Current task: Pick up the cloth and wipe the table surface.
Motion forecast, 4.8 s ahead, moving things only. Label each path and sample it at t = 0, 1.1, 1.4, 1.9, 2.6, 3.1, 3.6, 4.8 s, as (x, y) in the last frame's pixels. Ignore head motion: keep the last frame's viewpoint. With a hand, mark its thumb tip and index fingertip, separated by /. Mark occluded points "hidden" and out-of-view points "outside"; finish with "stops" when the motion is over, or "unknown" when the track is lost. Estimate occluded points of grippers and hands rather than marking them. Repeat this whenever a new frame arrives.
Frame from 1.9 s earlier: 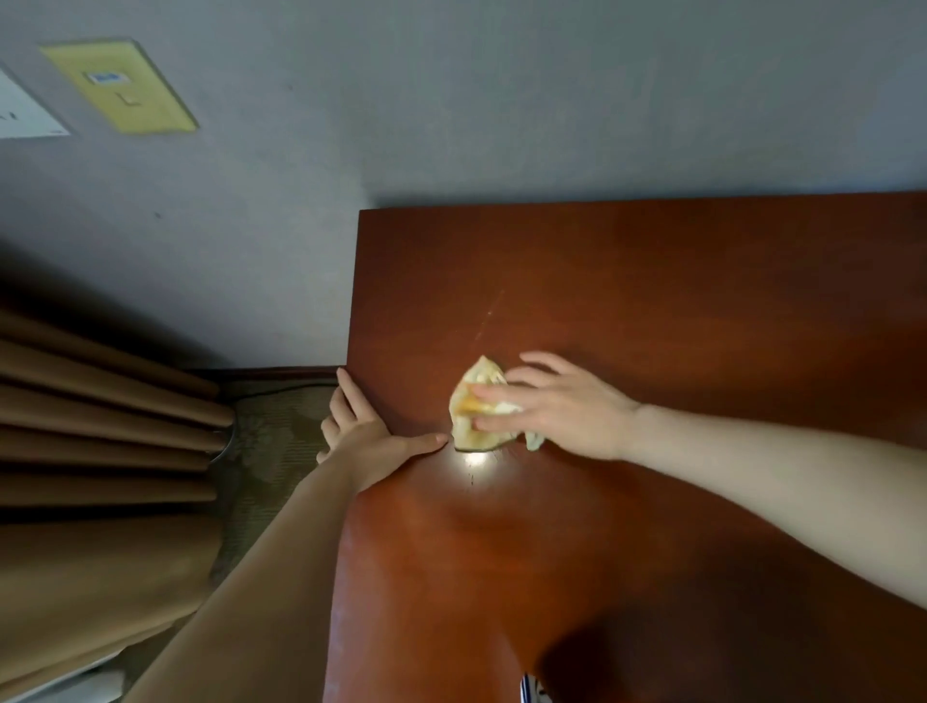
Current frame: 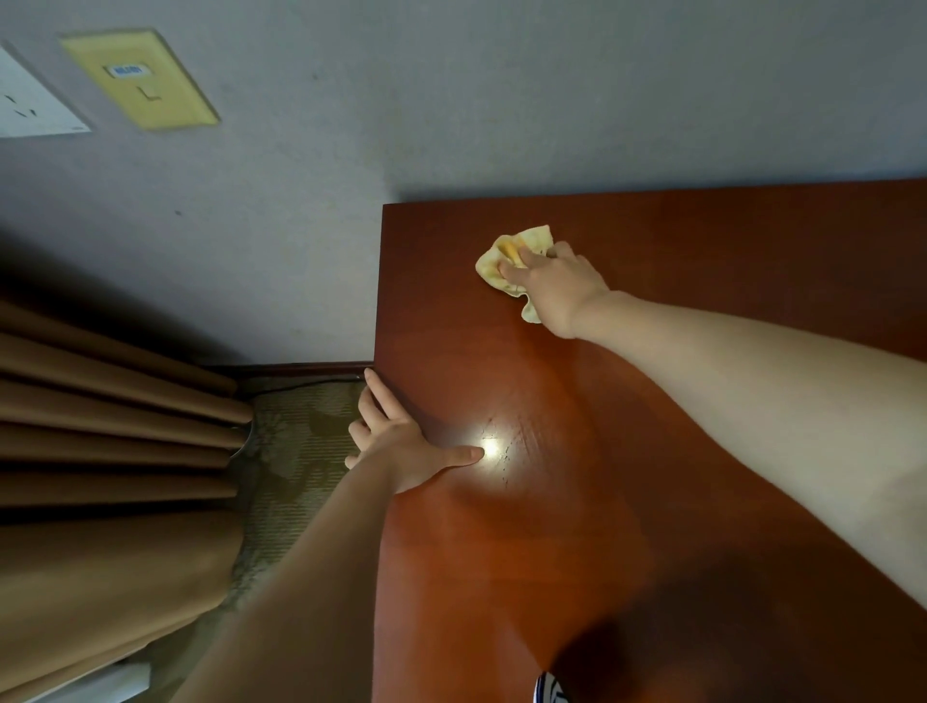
yellow cloth: (516, 264) (511, 412) (480, 308) (497, 468) (454, 317) (432, 265) (488, 390) (499, 353)
left hand: (481, 450)/(363, 366) (438, 452)/(369, 366) (424, 456)/(369, 369) (440, 414)/(382, 365) (421, 391)/(397, 344) stops
right hand: (550, 296)/(497, 262) (544, 434)/(492, 424) (493, 333)/(461, 312) (530, 496)/(491, 492) (483, 329)/(442, 316) (453, 285)/(425, 268) (520, 410)/(473, 387) (499, 341)/(510, 333)

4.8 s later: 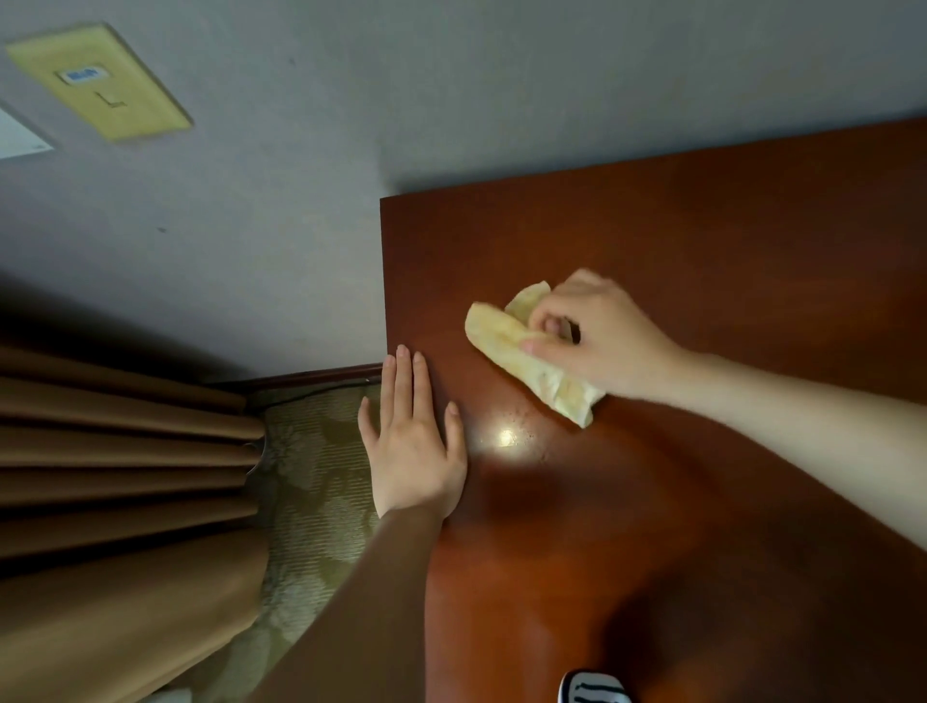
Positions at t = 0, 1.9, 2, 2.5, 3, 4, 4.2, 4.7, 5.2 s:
yellow cloth: (527, 351) (433, 333) (414, 295) (384, 224) (486, 415) (500, 226) (494, 319) (461, 265) (433, 184)
left hand: (448, 402)/(415, 351) (423, 400)/(382, 356) stops
right hand: (526, 338)/(537, 328) (466, 331)/(446, 333) (443, 289)/(427, 289) (409, 223)/(388, 218) (531, 425)/(503, 424) (528, 248)/(506, 232) (529, 344)/(503, 334) (497, 270)/(470, 263) (462, 196)/(436, 180)

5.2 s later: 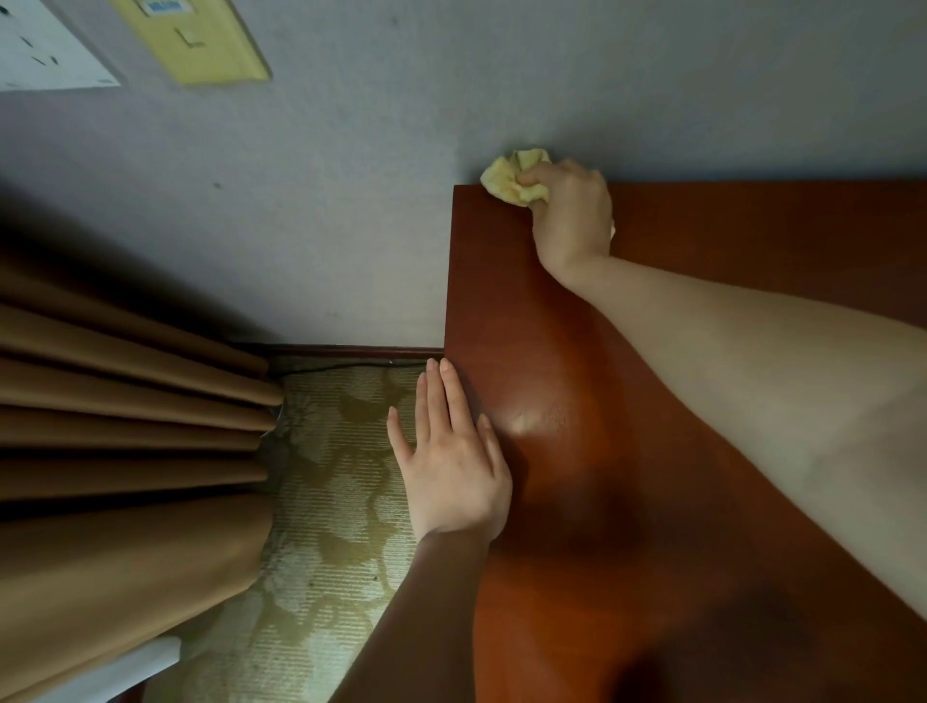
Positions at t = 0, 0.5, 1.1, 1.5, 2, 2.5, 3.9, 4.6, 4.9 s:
yellow cloth: (514, 177) (526, 400) (526, 280) (479, 188) (509, 338) (636, 403) (727, 373) (778, 173) (723, 301)
left hand: (479, 416)/(442, 360) (477, 414)/(440, 358) (479, 416)/(441, 359) (477, 414)/(441, 360) (476, 413)/(439, 357) (471, 412)/(438, 361) (627, 339)/(598, 278) (639, 338)/(609, 275) (636, 338)/(605, 273)
right hand: (545, 195)/(518, 172) (567, 423)/(539, 409) (560, 300)/(531, 277) (517, 194)/(492, 165) (555, 367)/(520, 353) (684, 424)/(650, 414) (772, 394)/(736, 375) (808, 205)/(785, 171) (761, 334)/(729, 301)

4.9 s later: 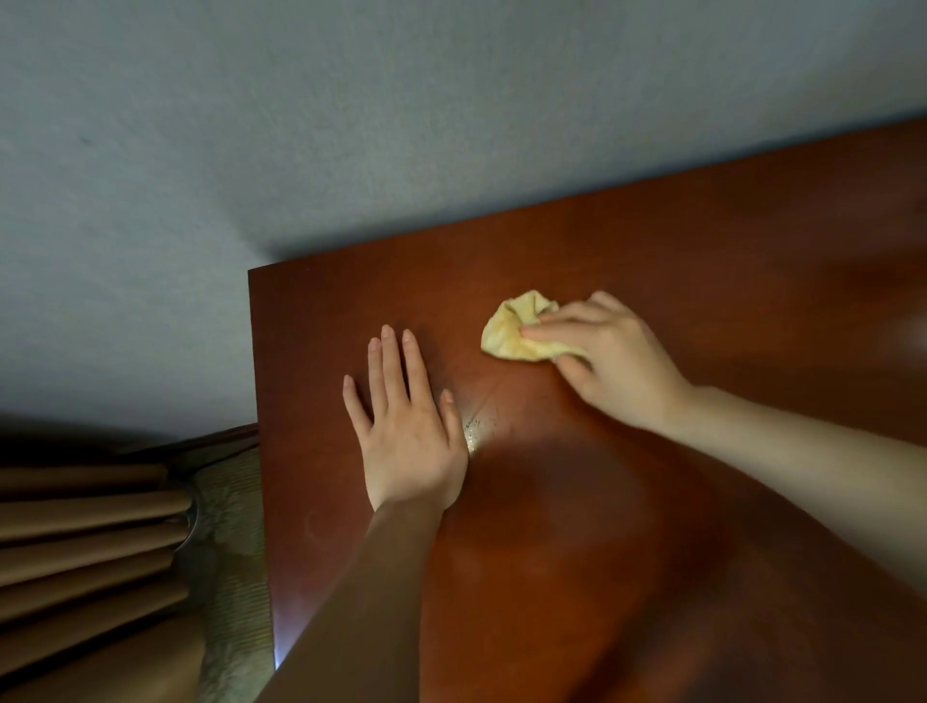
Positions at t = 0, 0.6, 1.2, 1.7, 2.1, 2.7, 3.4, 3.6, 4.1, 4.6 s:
yellow cloth: (520, 328) (459, 313) (438, 246) (509, 439) (471, 255) (484, 308) (536, 223) (545, 189) (561, 365) (518, 310)
right hand: (561, 351)/(524, 328) (497, 319)/(468, 315) (473, 255)/(444, 239) (542, 429)/(516, 430) (502, 260)/(476, 246) (525, 334)/(493, 316) (569, 232)/(548, 214) (576, 193)/(558, 175) (603, 383)/(575, 375) (557, 314)/(528, 306)

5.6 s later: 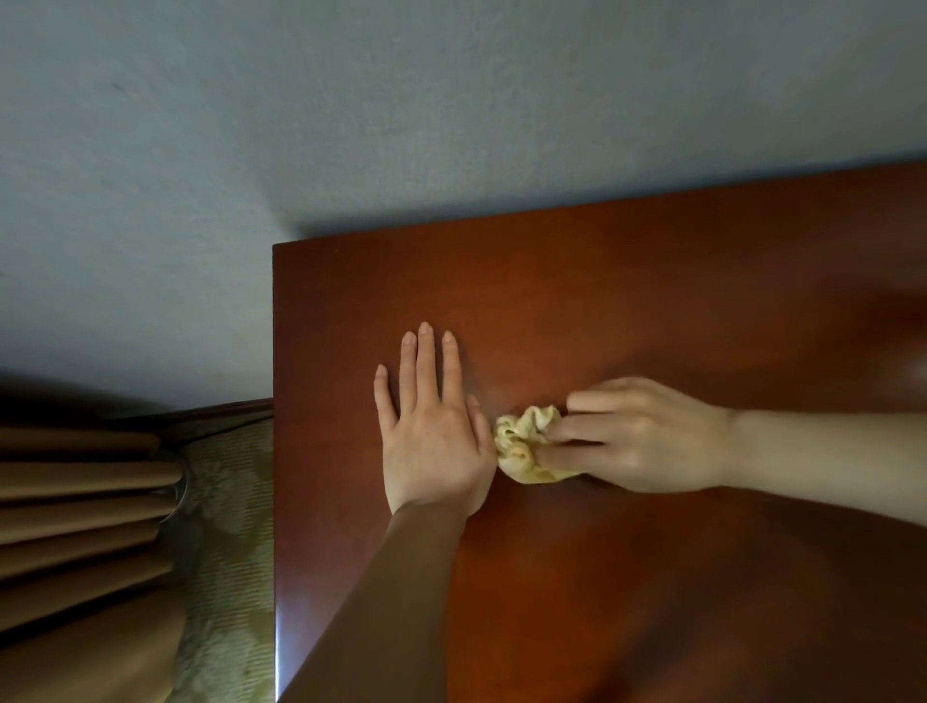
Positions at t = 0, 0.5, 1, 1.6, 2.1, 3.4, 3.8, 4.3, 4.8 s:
yellow cloth: (529, 445) (417, 236) (352, 232) (660, 192) (635, 218) outside outside (564, 697) outside
left hand: (470, 392)/(442, 325) (470, 393)/(442, 325) (470, 392)/(443, 328) (468, 390)/(442, 326) (468, 391)/(442, 327) outside outside outside outside
right hand: (561, 437)/(544, 446) (440, 232)/(413, 220) (385, 225)/(349, 214) (684, 215)/(677, 189) (648, 252)/(636, 223) outside outside outside/(557, 693) outside

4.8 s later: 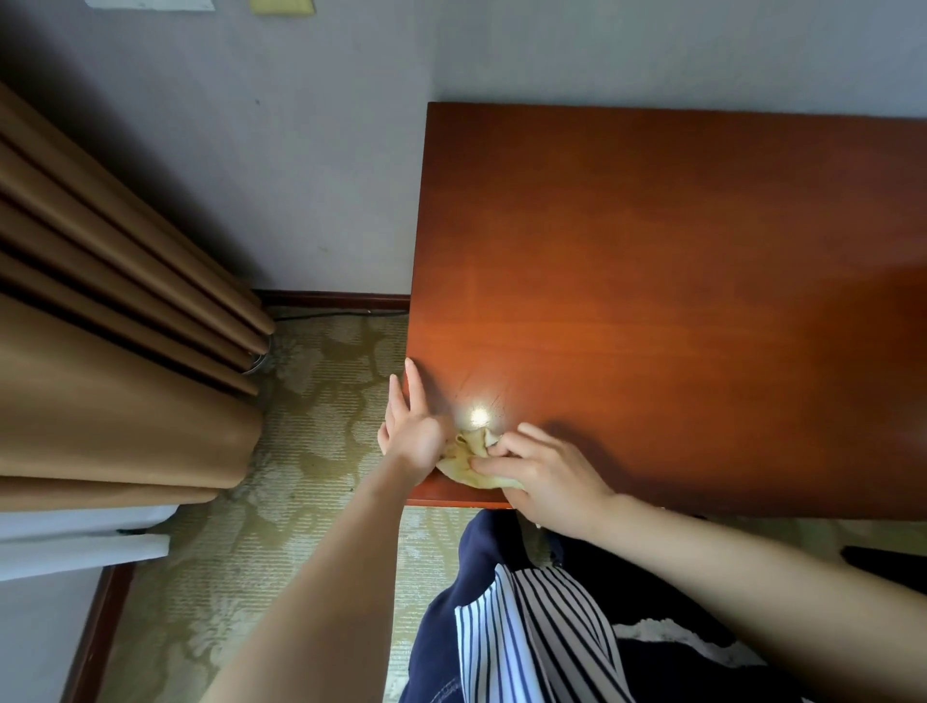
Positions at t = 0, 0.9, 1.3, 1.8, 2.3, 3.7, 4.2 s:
yellow cloth: (471, 458) (404, 360) (453, 494) (514, 337) (503, 284) (496, 222) (532, 349)
left hand: (440, 427)/(408, 357) (384, 440)/(398, 426) (400, 392)/(388, 377) (461, 343)/(415, 306) (457, 284)/(421, 259) (460, 223)/(429, 216) (509, 231)/(467, 215)
right hand: (519, 481)/(478, 471) (437, 369)/(402, 357) (491, 486)/(450, 498) (560, 335)/(509, 326) (534, 315)/(504, 289) (517, 232)/(494, 214) (562, 367)/(541, 357)

